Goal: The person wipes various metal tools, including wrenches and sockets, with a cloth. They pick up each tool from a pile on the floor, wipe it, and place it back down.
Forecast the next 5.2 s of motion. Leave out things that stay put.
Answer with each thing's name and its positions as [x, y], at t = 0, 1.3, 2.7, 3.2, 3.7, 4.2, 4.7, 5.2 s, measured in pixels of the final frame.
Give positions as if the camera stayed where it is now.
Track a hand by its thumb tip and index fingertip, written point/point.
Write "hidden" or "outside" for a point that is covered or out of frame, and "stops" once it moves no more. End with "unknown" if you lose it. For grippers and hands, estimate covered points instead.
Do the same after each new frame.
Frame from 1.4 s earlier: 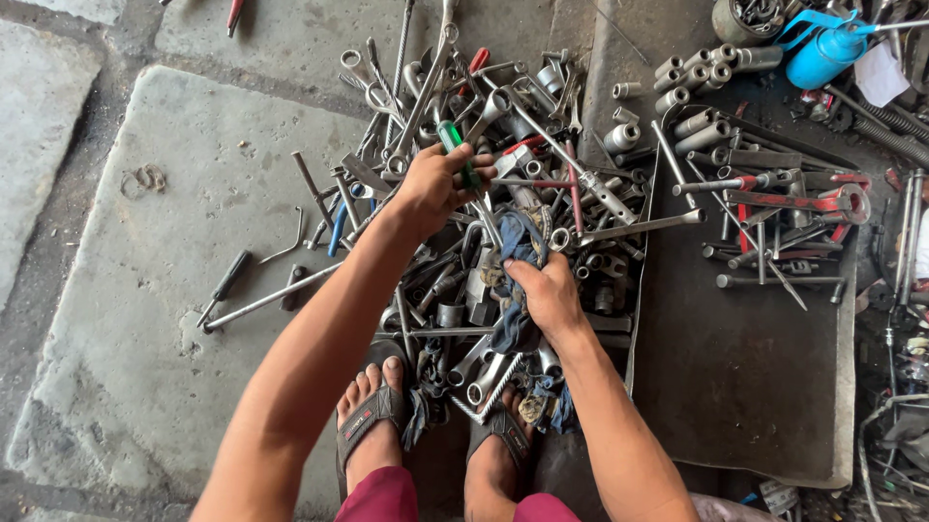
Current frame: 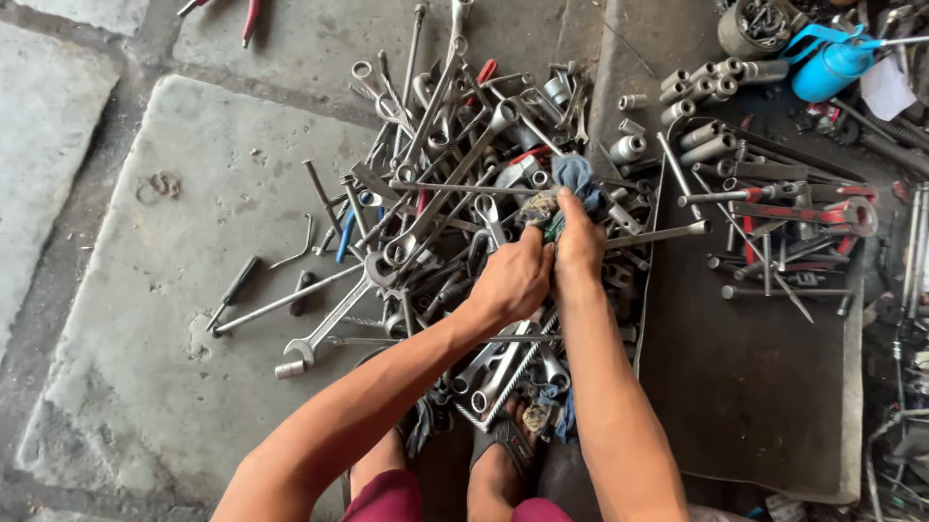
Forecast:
blue and yellow checkered cloth: [566, 188] [707, 210] [554, 148] [616, 170] [626, 190] [661, 203] [567, 147] [522, 163]
green-handled screwdriver: [553, 228] [815, 251] stops
long steel wrench with ring end: hidden hidden hidden hidden [432, 268] [386, 234] [527, 200] [455, 165]
left hand: [550, 245]/[533, 252] [505, 231]/[494, 183] [569, 128]/[577, 127] [454, 256]/[448, 258] [449, 265]/[438, 269] [424, 237]/[394, 243] [514, 217]/[503, 221] [464, 197]/[457, 168]
right hand: [570, 190]/[562, 193] [746, 196]/[725, 189] [600, 140]/[563, 126] [670, 156]/[641, 135] [680, 175]/[654, 159] [707, 191]/[681, 176] [620, 164]/[591, 161] [516, 189]/[532, 156]

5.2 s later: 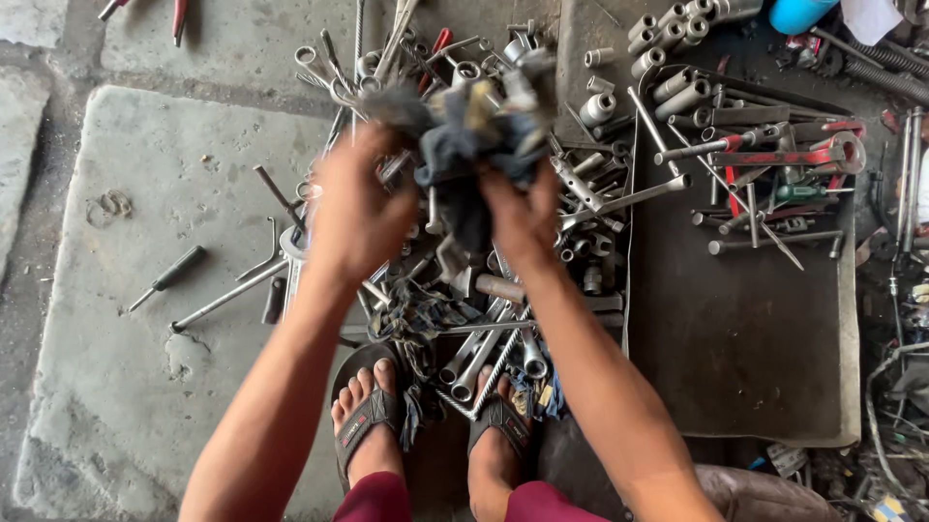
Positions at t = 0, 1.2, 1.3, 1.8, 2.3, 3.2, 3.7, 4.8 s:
blue and yellow checkered cloth: [476, 142] hidden hidden [361, 247] [361, 247] [436, 241] [491, 159] [523, 170]
long steel wrench with ring end: [414, 152] [494, 173] [482, 167] [455, 187] [439, 190] [418, 42] [378, 72] [422, 103]
left hand: [427, 185]/[415, 155] [512, 181]/[513, 170] [506, 176]/[508, 169] [479, 194]/[477, 176] [477, 162]/[471, 178] [427, 32]/[442, 57] [383, 26]/[406, 52] [442, 55]/[453, 93]
right hand: [481, 170]/[495, 132] [423, 227]/[439, 207] [421, 226]/[438, 204] [409, 239]/[428, 215] [420, 235]/[435, 211] [451, 152]/[483, 160] [536, 105]/[540, 107] [546, 115]/[540, 114]

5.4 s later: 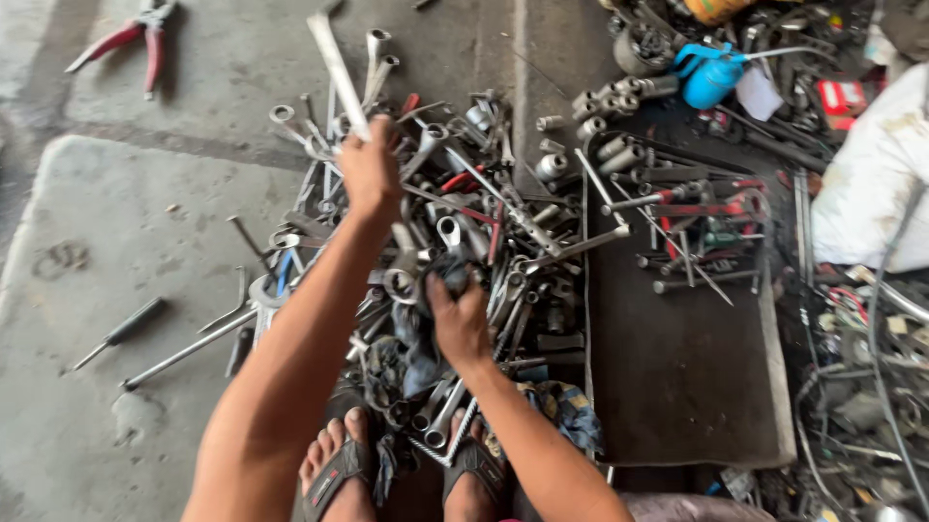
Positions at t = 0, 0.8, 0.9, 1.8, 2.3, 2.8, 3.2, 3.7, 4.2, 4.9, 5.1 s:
blue and yellow checkered cloth: [433, 316] [399, 365] [399, 365] [447, 304] [534, 265] [554, 151] [508, 150] [566, 226] [566, 255] [493, 256] [491, 185]
long steel wrench with ring end: [369, 152] [521, 202] [591, 213] [713, 249] stops
steel ratchet handle: hidden hidden hidden [403, 236] [403, 236] [403, 236] [403, 236] [403, 236] [415, 202] [324, 162] [433, 177]
left hand: [379, 112]/[388, 129] [523, 204]/[493, 189] [494, 242]/[461, 214] [440, 308]/[431, 293] [512, 311]/[487, 241] [373, 86]/[376, 88] [488, 120]/[484, 84] [495, 242]/[495, 186] [423, 225]/[420, 263] [346, 255]/[327, 277] [419, 288]/[396, 300]
right hand: [429, 280]/[423, 292] [502, 257]/[489, 257] [556, 259]/[546, 256] [579, 272]/[571, 246] [563, 270]/[540, 246] [695, 130]/[673, 117] [579, 94]/[570, 66] [572, 201]/[540, 184] [596, 231]/[572, 209] [506, 217]/[491, 202] [491, 159]/[486, 137]

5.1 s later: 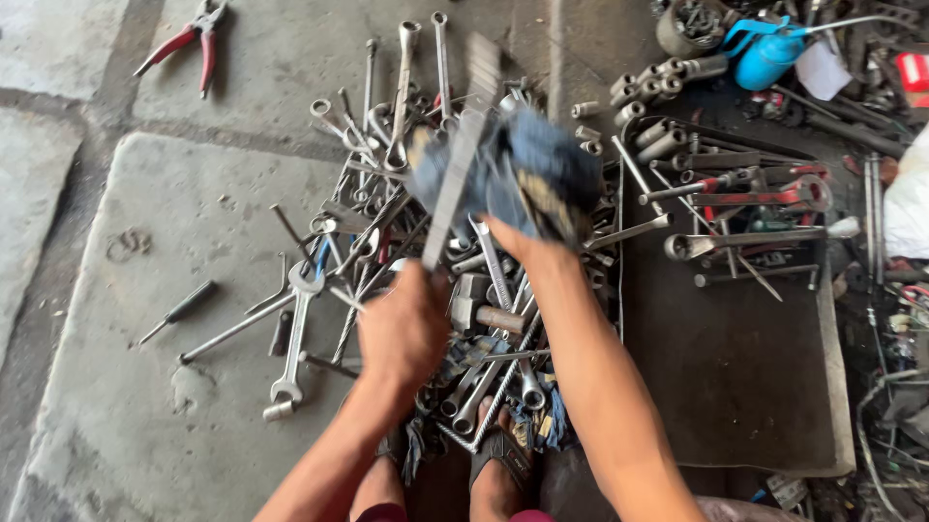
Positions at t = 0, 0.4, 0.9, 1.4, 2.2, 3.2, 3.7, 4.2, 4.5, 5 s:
blue and yellow checkered cloth: [515, 174] [532, 167] [485, 178] [485, 201] [476, 262] [467, 288] [523, 258] [528, 267] [592, 193] [533, 207]
steel ratchet handle: [457, 167] [498, 153] [483, 155] [483, 183] [462, 184] [431, 187] [435, 198] [403, 171] [426, 161] [469, 226]
left hand: [443, 278]/[420, 289] [440, 127]/[425, 124] [496, 193]/[489, 143] [483, 205]/[493, 163] [462, 140]/[453, 131] [435, 190]/[446, 179] [438, 200]/[449, 190] [420, 179]/[426, 165] [425, 182]/[424, 154] [469, 236]/[486, 210]
right hand: [517, 148]/[513, 126] [519, 143]/[524, 118] [457, 192]/[459, 167] [460, 214]/[461, 188] [469, 245]/[473, 235] [499, 247]/[493, 259] [550, 258]/[540, 230] [546, 239]/[541, 249] [634, 167]/[629, 159] [555, 167]/[528, 171]

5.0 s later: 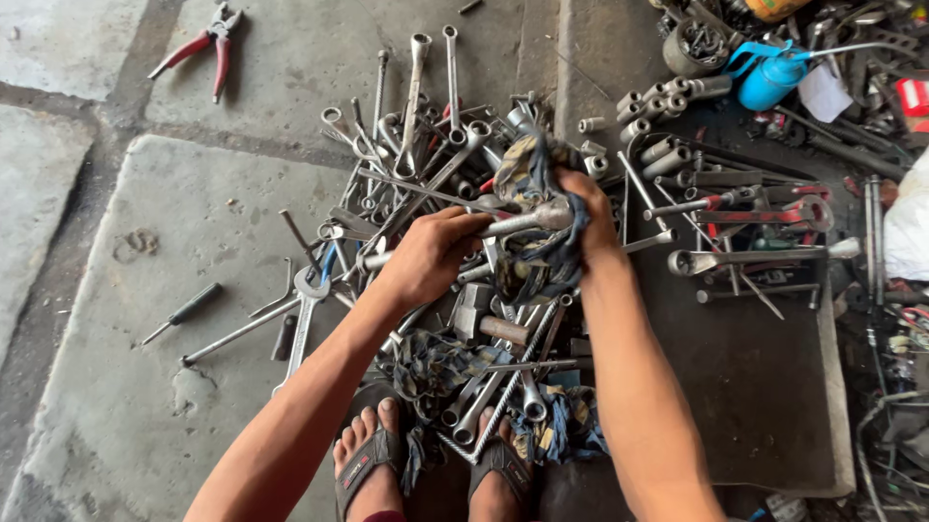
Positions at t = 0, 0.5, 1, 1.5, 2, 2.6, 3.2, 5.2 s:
blue and yellow checkered cloth: [540, 215] [483, 258] [474, 236] [454, 231] [488, 237] [523, 225] [638, 168] [636, 193]
steel ratchet handle: [479, 232] [452, 200] [549, 229] [777, 282] [753, 262] stops
dark greasy patterned rag: [438, 367] [438, 367] [438, 367] [438, 367] [438, 367] [438, 367] [438, 367] [456, 167]
left hand: [476, 242]/[493, 217] [464, 204]/[472, 200] [493, 251]/[482, 218] [457, 274]/[461, 266] [493, 252]/[477, 248] [431, 188]/[431, 181] [517, 228]/[520, 178] [244, 162]/[253, 146]
right hand: [562, 176]/[535, 179] [514, 218]/[501, 224] [545, 274]/[537, 270] [762, 278]/[762, 281] [698, 238]/[695, 245] [619, 201]/[634, 202] [713, 146]/[686, 129] [664, 197]/[640, 174]

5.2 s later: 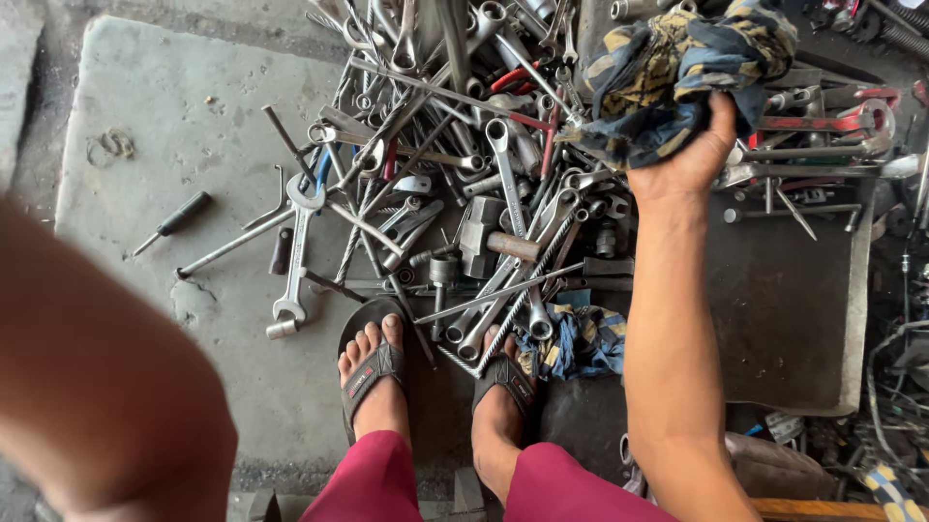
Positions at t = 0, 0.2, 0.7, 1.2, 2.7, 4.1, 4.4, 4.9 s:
blue and yellow checkered cloth: [682, 80] [686, 84] [690, 87] [667, 87] [530, 73] [568, 87] [537, 108] [528, 115]
dark greasy patterned rag: [453, 36] [364, 112] [192, 261] [219, 243] stops
long thin steel rod tool: [498, 293] [498, 293] [498, 293] [506, 290] outside [475, 53] [349, 54] [352, 85]
left hand: [162, 28]/[171, 4] [170, 159]/[174, 142] [154, 230]/[153, 219] [447, 312]/[447, 306] [553, 155]/[554, 131] [517, 76]/[507, 51] [501, 64]/[484, 65] [491, 145]/[488, 136]
right hand: [718, 85]/[690, 54] [725, 84]/[697, 51] [725, 99]/[695, 64] [701, 95]/[673, 61] [552, 58]/[552, 58] [574, 71]/[549, 73] [539, 108]/[525, 121] [542, 91]/[533, 84]

